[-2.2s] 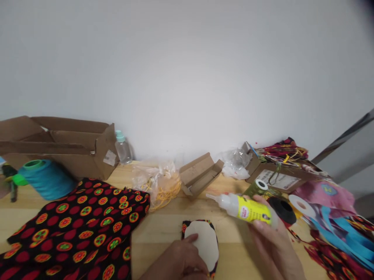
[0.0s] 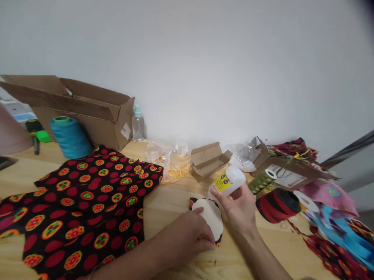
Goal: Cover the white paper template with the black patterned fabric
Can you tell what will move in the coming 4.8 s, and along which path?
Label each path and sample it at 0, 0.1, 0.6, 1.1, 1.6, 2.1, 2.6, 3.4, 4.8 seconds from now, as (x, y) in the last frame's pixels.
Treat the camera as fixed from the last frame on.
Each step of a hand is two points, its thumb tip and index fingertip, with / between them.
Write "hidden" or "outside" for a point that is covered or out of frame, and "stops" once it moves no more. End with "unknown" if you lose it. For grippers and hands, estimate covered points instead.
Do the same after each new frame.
white glue bottle with yellow label: (227, 181) (229, 181) (227, 182) (227, 182) (227, 182) (229, 182) (239, 178) (245, 196) (248, 190)
left hand: (213, 245)/(213, 259) (213, 244)/(214, 258) (214, 245)/(212, 259) (215, 246)/(213, 257) (213, 246)/(212, 258) (212, 245)/(214, 258) (212, 244)/(216, 259) (208, 202)/(208, 206) (215, 230)/(211, 236)
right hand: (213, 188)/(222, 180) (214, 187)/(223, 180) (213, 188)/(222, 182) (213, 188)/(222, 182) (212, 188)/(221, 181) (214, 188)/(224, 181) (231, 178)/(234, 176) (237, 183)/(247, 201) (211, 222)/(209, 225)

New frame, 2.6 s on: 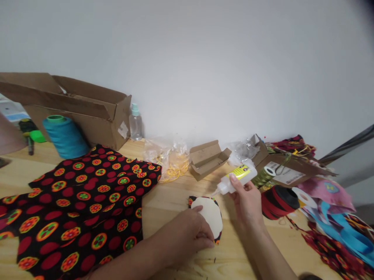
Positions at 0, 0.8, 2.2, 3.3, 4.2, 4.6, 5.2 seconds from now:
white glue bottle with yellow label: (238, 176) (239, 194) (241, 185) stops
left hand: (212, 241)/(216, 256) (207, 200)/(207, 204) (214, 227)/(210, 233) (212, 227)/(208, 230) (209, 223)/(205, 229) (203, 214)/(204, 215) (197, 206)/(196, 210)
right hand: (231, 175)/(233, 174) (236, 180)/(246, 198) (210, 220)/(208, 223) (209, 220)/(205, 219) (204, 216)/(204, 222) (208, 204)/(207, 209) (207, 196)/(209, 201)

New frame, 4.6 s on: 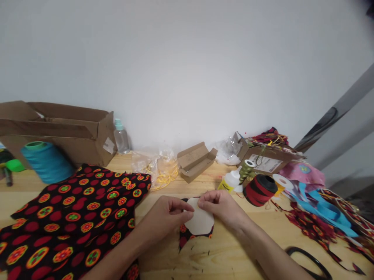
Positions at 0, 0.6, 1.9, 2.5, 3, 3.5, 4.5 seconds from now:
left hand: (193, 213)/(195, 214) (188, 207)/(188, 211) (189, 205)/(199, 199) (188, 205)/(198, 200) (188, 205)/(198, 200) (189, 205)/(197, 201) (189, 206)/(201, 200)
right hand: (197, 203)/(197, 208) (198, 196)/(199, 201) (197, 196)/(197, 201) (199, 194)/(195, 198) (202, 193)/(198, 194) (203, 197)/(195, 197) (204, 211)/(197, 206)

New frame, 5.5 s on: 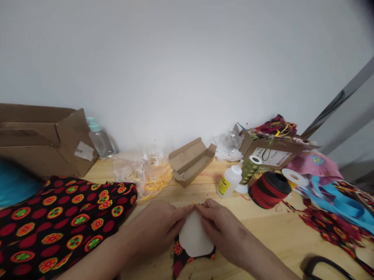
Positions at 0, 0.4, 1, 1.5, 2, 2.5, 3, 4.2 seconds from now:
left hand: (188, 218)/(193, 216) (183, 221)/(197, 206) (183, 220)/(194, 208) (184, 220)/(197, 207) (179, 223)/(195, 206) (185, 220)/(187, 216) (184, 219)/(185, 220) (185, 228)/(184, 214)
right hand: (202, 217)/(193, 222) (203, 216)/(196, 226) (204, 209)/(195, 215) (202, 211)/(195, 219) (200, 209)/(190, 212) (198, 213)/(193, 219) (200, 206)/(192, 207) (202, 265)/(193, 207)

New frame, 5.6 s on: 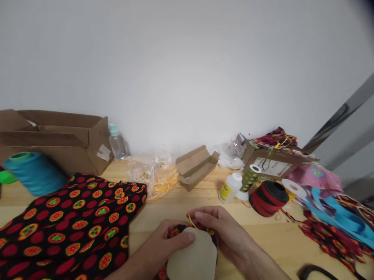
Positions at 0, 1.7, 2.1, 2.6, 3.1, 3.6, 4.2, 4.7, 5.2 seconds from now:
white paper template: (193, 256) (192, 262) (190, 263) (189, 264) (188, 263) (188, 262) (185, 266) (187, 271) (186, 271)
small black patterned fabric piece: (187, 254) (185, 262) (182, 263) (181, 264) (181, 263) (180, 263) (178, 266) (180, 271) (180, 271)
short yellow cord loop: (192, 221) (195, 223) (195, 222) (192, 224) (191, 225) (190, 223) (190, 229) hidden hidden
left hand: (199, 233)/(197, 231) (194, 224)/(193, 226) (197, 224)/(193, 236) (196, 226)/(192, 228) (192, 226)/(189, 226) (195, 228)/(191, 228) (189, 229)/(187, 226) (193, 233)/(192, 231) (193, 233)/(190, 230)
right hand: (194, 214)/(189, 216) (192, 216)/(197, 216) (194, 216)/(195, 217) (193, 220)/(194, 223) (191, 219)/(192, 223) (191, 218)/(192, 221) (199, 232)/(190, 235) (201, 242)/(194, 239) (200, 250)/(194, 246)

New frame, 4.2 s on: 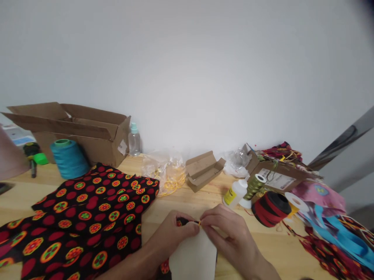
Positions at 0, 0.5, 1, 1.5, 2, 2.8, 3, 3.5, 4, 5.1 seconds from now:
left hand: (198, 224)/(194, 222) (201, 228)/(198, 227) (201, 228)/(196, 226) (204, 231)/(197, 226) (202, 231)/(199, 235) (202, 227)/(195, 238) (201, 229)/(196, 238) (201, 228)/(197, 235) (201, 228)/(196, 226) (203, 229)/(197, 226)
right hand: (207, 226)/(200, 228) (210, 234)/(202, 233) (208, 241)/(202, 239) (208, 241)/(202, 237) (215, 226)/(203, 216) (200, 226)/(201, 205) (199, 226)/(202, 207) (199, 225)/(202, 205) (201, 224)/(202, 206) (202, 224)/(202, 206)

